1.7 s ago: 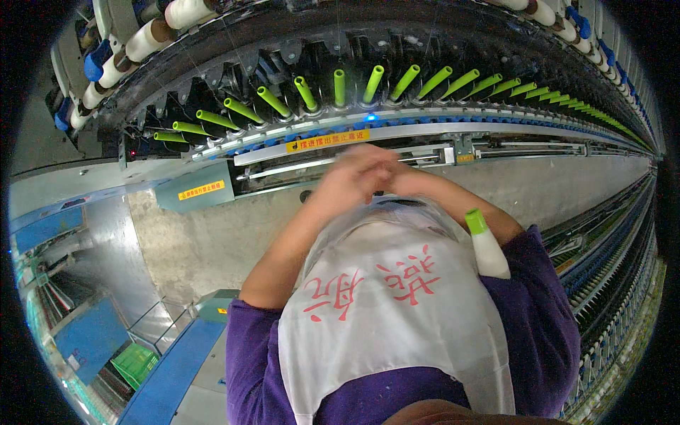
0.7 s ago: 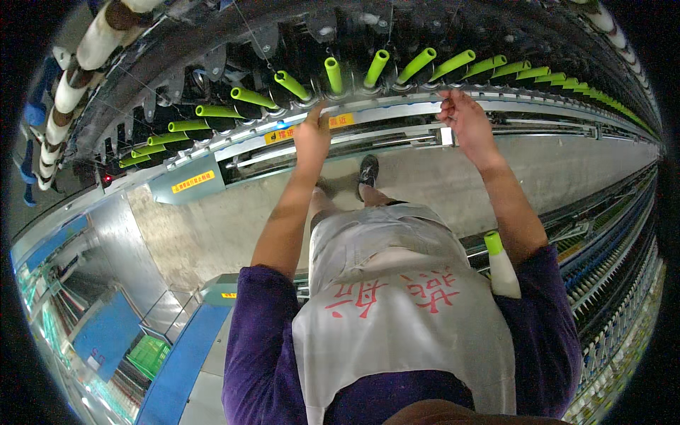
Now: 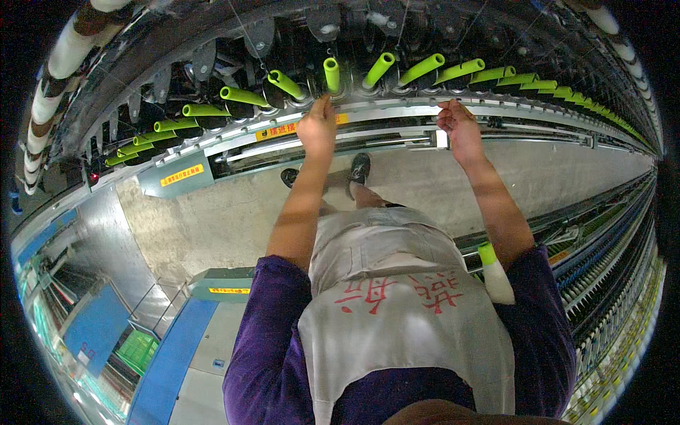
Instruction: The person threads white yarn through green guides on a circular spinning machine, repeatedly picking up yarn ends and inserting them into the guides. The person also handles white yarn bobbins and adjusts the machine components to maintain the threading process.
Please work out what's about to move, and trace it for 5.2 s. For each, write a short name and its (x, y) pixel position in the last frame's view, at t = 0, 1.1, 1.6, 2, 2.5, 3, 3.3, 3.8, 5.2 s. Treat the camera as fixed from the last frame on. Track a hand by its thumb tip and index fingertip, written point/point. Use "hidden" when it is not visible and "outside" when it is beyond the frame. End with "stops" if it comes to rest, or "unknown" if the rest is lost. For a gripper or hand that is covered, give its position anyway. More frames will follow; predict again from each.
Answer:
white yarn bobbin with green tube: (495, 274) (516, 294) outside (483, 409) (512, 357) outside (517, 339) (515, 275) (499, 271)
left hand: (329, 105)/(326, 101) (334, 119)/(326, 98) (323, 149)/(327, 140) (512, 75)/(559, 30) unknown
right hand: (453, 101)/(440, 104) (437, 151)/(404, 160) unknown

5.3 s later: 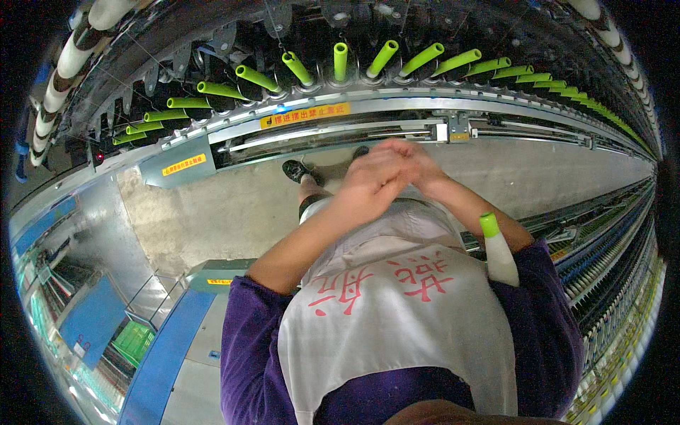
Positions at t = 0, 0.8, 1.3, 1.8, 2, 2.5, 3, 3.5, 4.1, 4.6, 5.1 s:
white yarn bobbin with green tube: (498, 251) (503, 252) (502, 252) (499, 255) (498, 255) (498, 255) (512, 243) (517, 248) (510, 244) (522, 291) (541, 253)
left hand: (411, 177)/(414, 172) (332, 100)/(331, 84) (344, 98)/(348, 82) (340, 102)/(344, 83) (337, 99)/(336, 87) (337, 92)/(336, 87) (342, 102)/(343, 88) (345, 91)/(334, 72) (360, 140)/(367, 127) (401, 296)/(446, 298) (391, 264)/(417, 250)
right hand: (381, 163)/(370, 148) (461, 91)/(448, 93) (469, 100)/(461, 99) (463, 104)/(452, 111) (457, 102)/(448, 108) (460, 98)/(450, 104) (425, 130)/(415, 140) (411, 164)/(404, 142) (365, 108)/(371, 114) unknown

